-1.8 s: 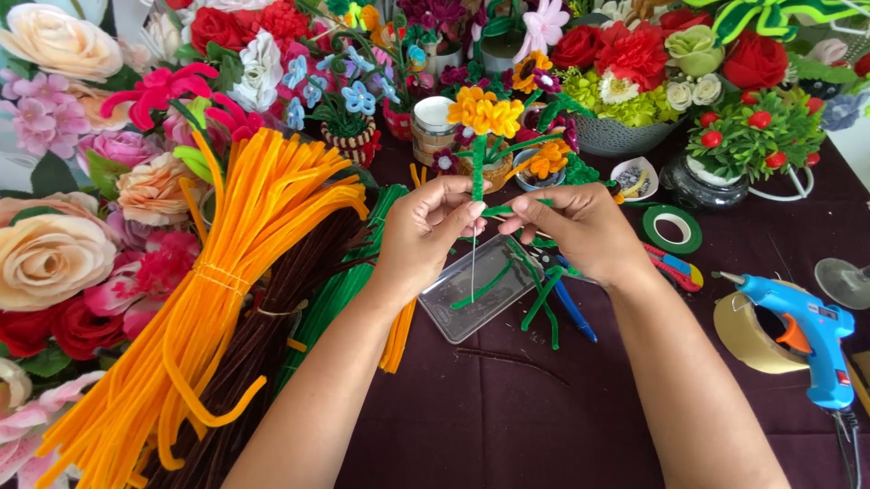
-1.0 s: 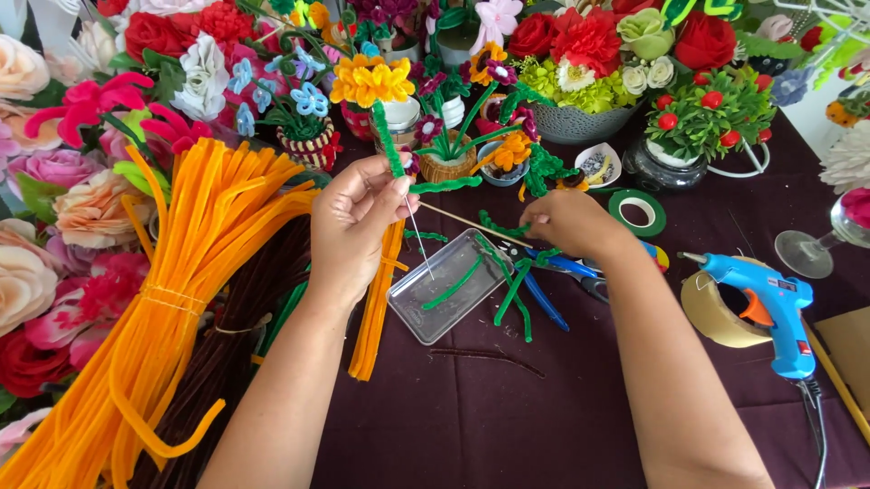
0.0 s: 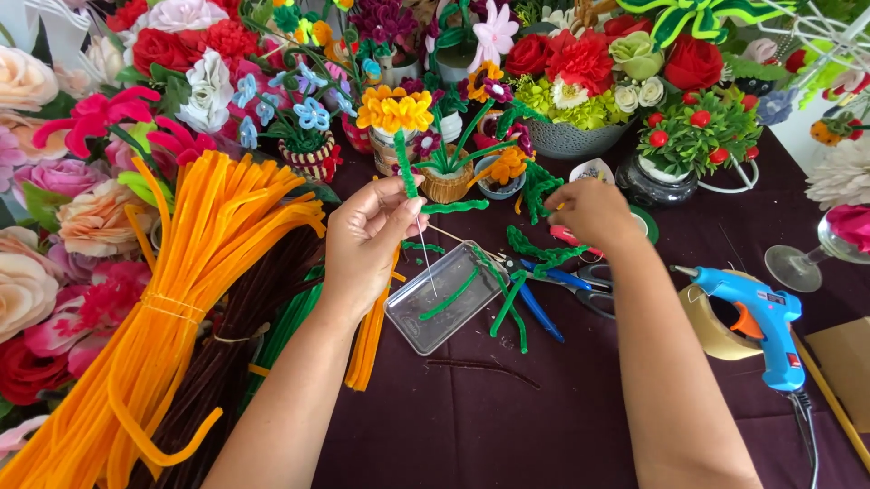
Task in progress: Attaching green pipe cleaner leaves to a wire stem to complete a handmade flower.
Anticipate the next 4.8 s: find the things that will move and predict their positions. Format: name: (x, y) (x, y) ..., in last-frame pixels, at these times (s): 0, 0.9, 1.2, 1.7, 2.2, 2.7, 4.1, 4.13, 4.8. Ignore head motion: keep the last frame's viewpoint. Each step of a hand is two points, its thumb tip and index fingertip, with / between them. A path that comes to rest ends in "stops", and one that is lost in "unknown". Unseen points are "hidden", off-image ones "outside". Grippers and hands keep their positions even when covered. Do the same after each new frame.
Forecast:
yellow pipe cleaner sunflower on wire stem: (401, 144) (403, 147) (395, 144) (415, 151) (416, 169) (409, 163) (389, 189) (389, 189) (405, 182)
green pipe cleaner leaf: hidden hidden (527, 136) (468, 170) (462, 171) (455, 172) (445, 186) (444, 186) (463, 196)
left hand: (419, 204)/(419, 179) (413, 206)/(420, 186) (415, 207)/(420, 185) (437, 209)/(439, 185) (436, 214)/(431, 196) (437, 215)/(430, 200) (435, 222)/(429, 201) (434, 223)/(430, 202) (444, 232)/(441, 218)
right hand: (557, 218)/(552, 210) (565, 215)/(563, 224) (557, 189)/(552, 170) (453, 220)/(457, 210) (445, 217)/(445, 209) (441, 223)/(442, 214) (443, 231)/(446, 222) (440, 232)/(444, 221) (460, 216)/(472, 218)

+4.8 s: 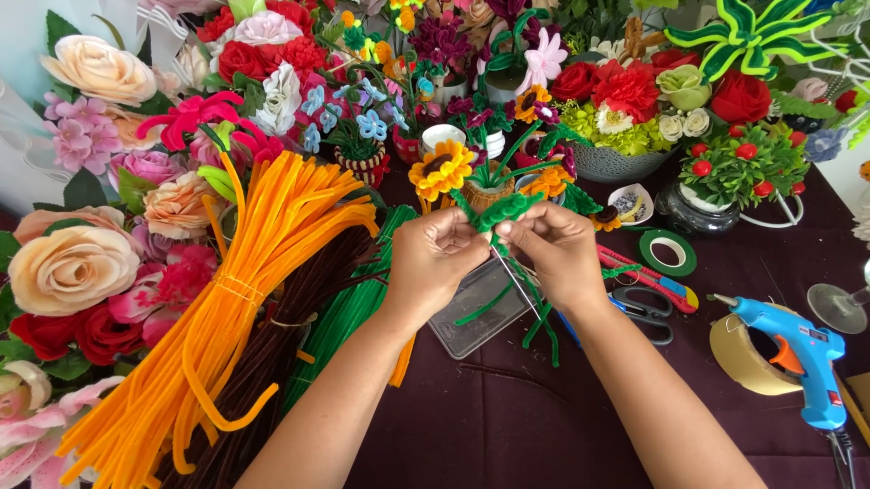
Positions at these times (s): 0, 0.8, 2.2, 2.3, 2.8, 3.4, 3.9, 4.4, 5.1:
yellow pipe cleaner sunflower on wire stem: (454, 192) (423, 178) (434, 186) (434, 186) (433, 184) (436, 177) (433, 178) (423, 179) (440, 177)
green pipe cleaner leaf: (507, 208) (471, 188) (483, 192) (483, 192) (477, 199) (469, 196) (464, 195) (458, 198) (474, 205)
left hand: (487, 240)/(484, 227) (472, 222)/(470, 206) (486, 223)/(485, 206) (490, 224)/(489, 207) (488, 221)/(484, 210) (492, 221)/(489, 204) (488, 223)/(486, 206) (481, 213)/(476, 196) (480, 217)/(482, 214)
right hand: (503, 227)/(514, 230) (477, 242)/(491, 224) (493, 229)/(491, 222) (494, 227)/(493, 223) (498, 228)/(497, 219) (529, 222)/(510, 205) (514, 225)/(509, 209) (483, 235)/(484, 231) (503, 230)/(498, 225)

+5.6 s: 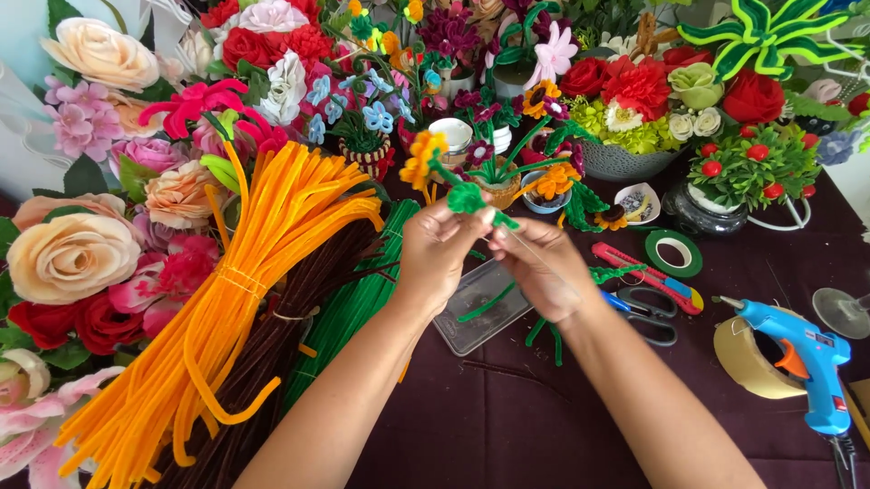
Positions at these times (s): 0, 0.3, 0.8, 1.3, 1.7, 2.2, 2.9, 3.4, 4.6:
yellow pipe cleaner sunflower on wire stem: (442, 171) (430, 178) (446, 168) (439, 166) (436, 168) (461, 167) (475, 178) (459, 160) (434, 176)
green pipe cleaner leaf: (465, 198) (466, 206) (477, 201) (469, 194) (471, 192) (508, 182) (525, 184) (517, 178) (494, 172)
left hand: (493, 214)/(491, 195) (478, 215)/(477, 205) (490, 211)/(489, 196) (489, 209)/(486, 193) (484, 211)/(481, 197) (502, 213)/(496, 188) (501, 227)/(499, 224) (511, 223)/(512, 227) (485, 214)/(483, 211)
right hand: (495, 234)/(493, 233) (483, 240)/(479, 239) (512, 212)/(511, 212) (507, 223)/(497, 218) (503, 225)/(497, 217) (501, 226)/(498, 221) (512, 235)/(506, 229) (500, 233)/(501, 224) (493, 225)/(496, 217)

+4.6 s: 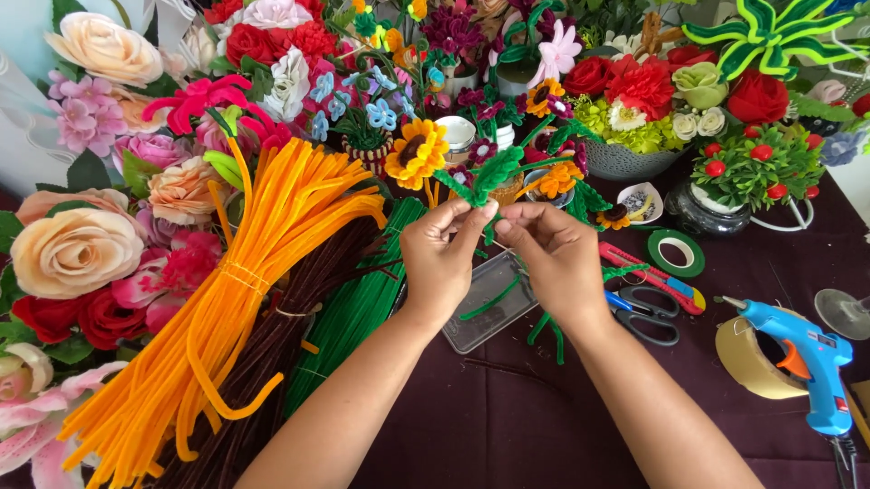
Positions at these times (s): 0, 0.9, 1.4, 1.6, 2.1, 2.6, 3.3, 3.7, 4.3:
yellow pipe cleaner sunflower on wire stem: (438, 174) (442, 168) (445, 169) (444, 166) (436, 170) (457, 169) (410, 169) (432, 177) (446, 174)
green pipe cleaner leaf: (498, 170) (498, 171) (500, 169) (498, 168) (492, 167) (520, 179) (466, 157) (489, 166) (504, 172)
left hand: (488, 213)/(486, 209) (490, 213)/(486, 213) (487, 210)/(484, 210) (482, 209)/(478, 208) (486, 208)/(484, 214) (508, 219)/(507, 214) (472, 199)/(472, 202) (490, 209)/(487, 215) (498, 214)/(493, 218)
right hand: (496, 223)/(500, 215) (498, 225)/(501, 222) (513, 226)/(500, 221) (512, 226)/(499, 223) (499, 235)/(490, 229) (517, 219)/(516, 220) (468, 252)/(468, 262) (498, 225)/(507, 218) (500, 223)/(494, 226)

